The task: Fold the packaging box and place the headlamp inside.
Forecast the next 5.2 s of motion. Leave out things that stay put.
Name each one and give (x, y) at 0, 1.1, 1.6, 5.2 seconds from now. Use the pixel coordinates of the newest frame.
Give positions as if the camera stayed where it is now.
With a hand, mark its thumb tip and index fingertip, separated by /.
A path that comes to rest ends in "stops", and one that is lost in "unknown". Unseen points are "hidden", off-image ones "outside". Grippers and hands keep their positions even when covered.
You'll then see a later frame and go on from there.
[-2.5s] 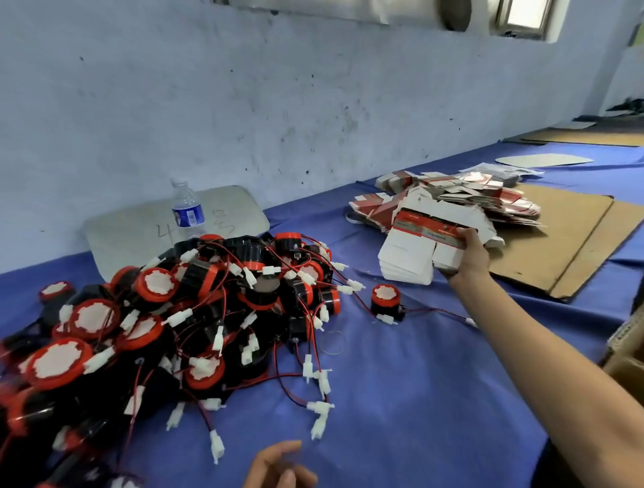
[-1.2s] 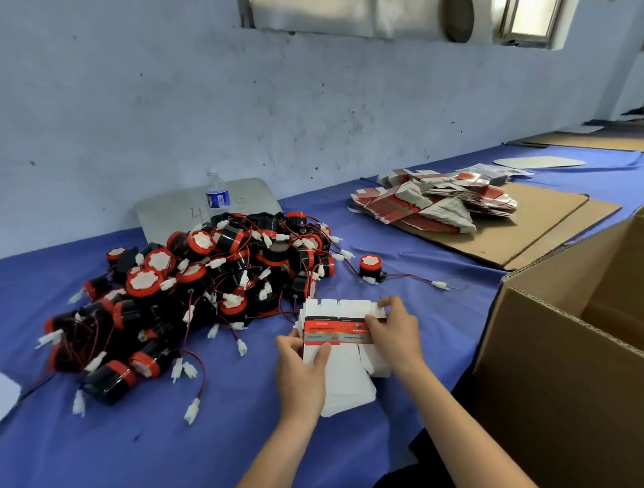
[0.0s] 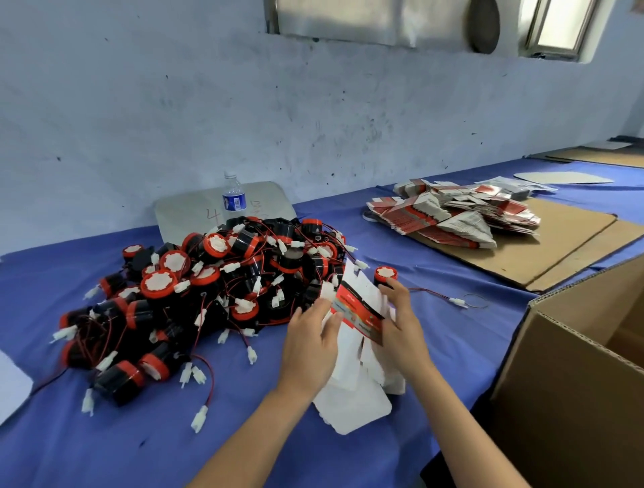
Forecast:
red and white packaging box: (357, 312) (325, 335) (332, 368) hidden
left hand: (337, 310)/(341, 315) (284, 328)/(297, 306) (327, 399)/(284, 318) unknown
right hand: (386, 317)/(378, 280) (343, 306)/(323, 305) (346, 344)/(329, 338) unknown

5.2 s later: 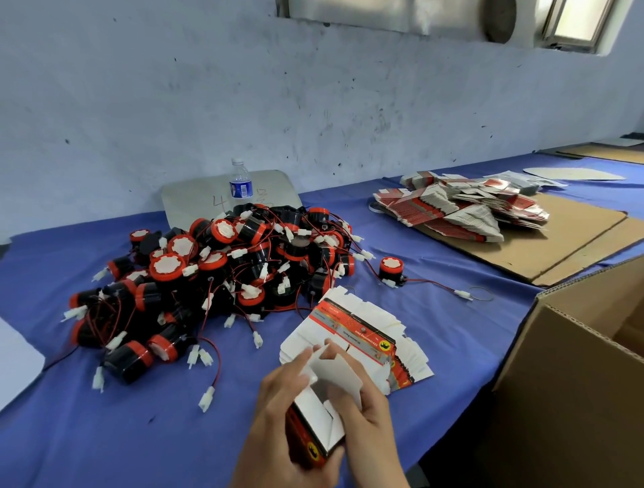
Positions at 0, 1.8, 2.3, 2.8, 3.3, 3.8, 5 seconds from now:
red and white packaging box: hidden (315, 421) (286, 413) (288, 442) (288, 442) (287, 431) (298, 436)
black and red headlamp: (169, 343) (169, 343) (176, 342) (279, 399) (274, 404) (282, 415) (296, 438)

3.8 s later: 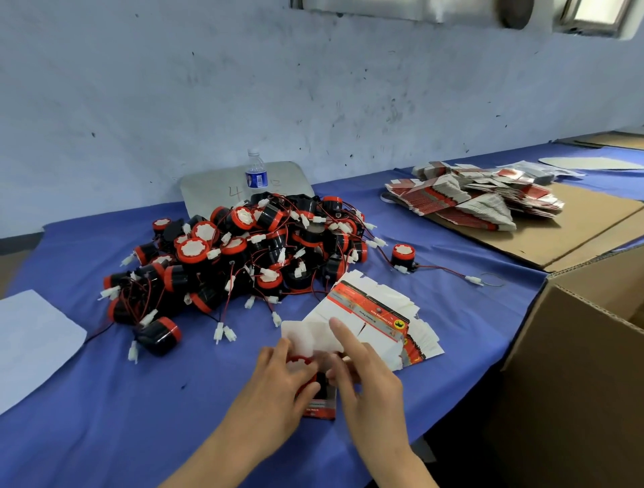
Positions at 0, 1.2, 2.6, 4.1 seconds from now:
red and white packaging box: (312, 387) (320, 396) (323, 381) (329, 383)
black and red headlamp: (307, 374) (319, 399) hidden hidden
left hand: (321, 377)/(329, 347) (344, 431)/(330, 366) (323, 444)/(330, 392) (300, 392)/(311, 384)
right hand: (329, 359)/(325, 319) (359, 430)/(353, 412) (330, 404)/(327, 402) (322, 393)/(313, 373)

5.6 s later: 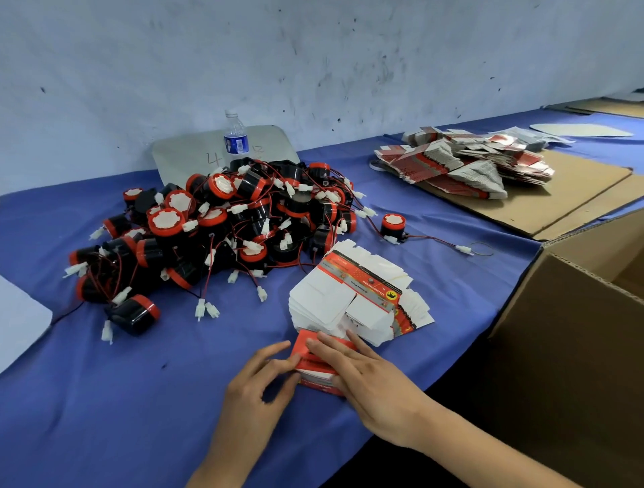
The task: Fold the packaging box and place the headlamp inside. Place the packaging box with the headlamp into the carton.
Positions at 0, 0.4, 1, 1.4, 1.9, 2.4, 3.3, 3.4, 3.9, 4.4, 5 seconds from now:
red and white packaging box: (322, 362) (321, 361) (322, 360) (312, 384) (610, 225) hidden hidden hidden hidden hidden hidden
red and white packaging box: hidden hidden hidden (349, 290) (349, 290) (349, 290) (355, 283) (355, 283) (365, 290) (346, 235) (384, 279)
left hand: (296, 379)/(301, 363) (294, 377)/(300, 361) (298, 378)/(300, 365) (317, 400)/(302, 356) (299, 383)/(289, 331) (292, 386)/(302, 342) (357, 290)/(338, 273) (356, 289)/(337, 272) (359, 292)/(339, 269) (347, 245)/(322, 216) (378, 303)/(348, 241)
right hand: (329, 373)/(305, 337) (336, 373)/(327, 361) (335, 379)/(331, 367) (317, 413)/(319, 362) (617, 246)/(597, 246) (408, 287)/(414, 258) (373, 282)/(368, 271) (376, 283)/(367, 268) (390, 323)/(375, 325) (403, 296)/(406, 286) (419, 283)/(382, 256)

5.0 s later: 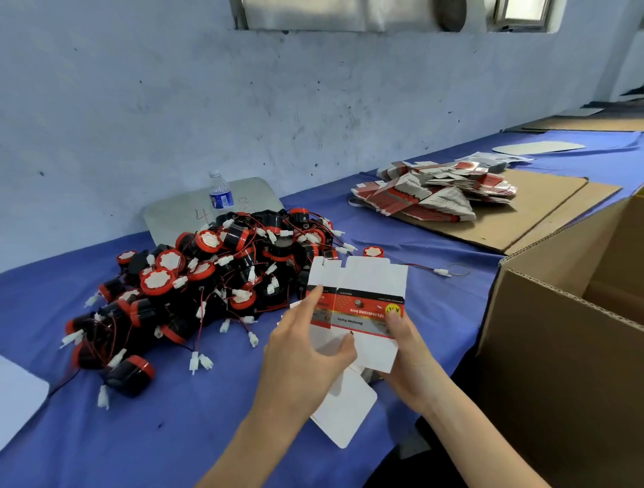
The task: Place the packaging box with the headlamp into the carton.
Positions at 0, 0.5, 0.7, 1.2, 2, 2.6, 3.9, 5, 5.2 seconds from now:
red and white packaging box: (354, 312) (334, 329) (324, 325) (329, 339) (320, 362) (330, 386) (335, 386) (334, 381) (341, 383)
left hand: (352, 335)/(321, 281) (339, 351)/(316, 308) (325, 345)/(298, 312) (326, 359)/(313, 318) (320, 365)/(286, 300) (317, 359)/(283, 303) (324, 358)/(329, 304) (334, 374)/(327, 336) (330, 393)/(334, 316)
right hand: (379, 313)/(356, 290) (335, 327)/(335, 292) (340, 316)/(342, 283) (318, 346)/(344, 309) (315, 351)/(306, 304) (327, 342)/(314, 354) (326, 361)/(315, 351) (337, 365)/(356, 309) (347, 365)/(335, 307)

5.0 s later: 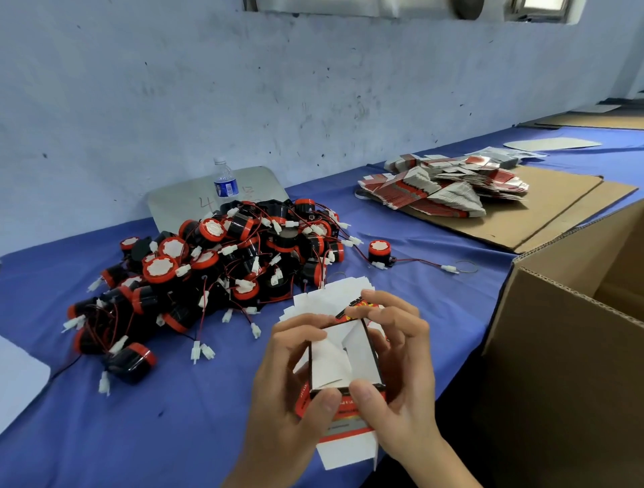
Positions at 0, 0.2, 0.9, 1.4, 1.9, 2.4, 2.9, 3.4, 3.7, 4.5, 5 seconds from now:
stack of flat packaging boxes: (337, 307) (337, 307) (337, 307) (337, 307) (337, 307) (337, 307) (329, 342) (334, 294) (319, 288) (299, 305) (299, 305)
red and white packaging box: (342, 380) (349, 384) (341, 403) (336, 411) (333, 417) (243, 342) (222, 368) (232, 372) (251, 365) (242, 362) (253, 360)
black and red headlamp: (205, 265) (205, 265) (205, 265) (205, 265) (205, 265) (205, 265) (205, 265) (205, 265) (205, 265) (205, 262) (231, 219)
left hand: (343, 374)/(335, 333) (339, 395)/(343, 313) (327, 413)/(343, 340) (334, 371)/(346, 352) (338, 431)/(362, 374) (292, 389)/(279, 311) (271, 379)/(263, 343) (243, 379)/(199, 319) (261, 393)/(216, 321) (263, 392)/(237, 352) (261, 390)/(238, 344)
right hand: (345, 363)/(366, 306) (357, 364)/(343, 302) (312, 433)/(334, 322) (314, 443)/(332, 331) (310, 459)/(320, 355) (347, 389)/(360, 347) (324, 412)/(321, 373) (333, 337)/(341, 286) (304, 322)/(311, 278) (210, 273)/(215, 270) (250, 236)/(249, 238)

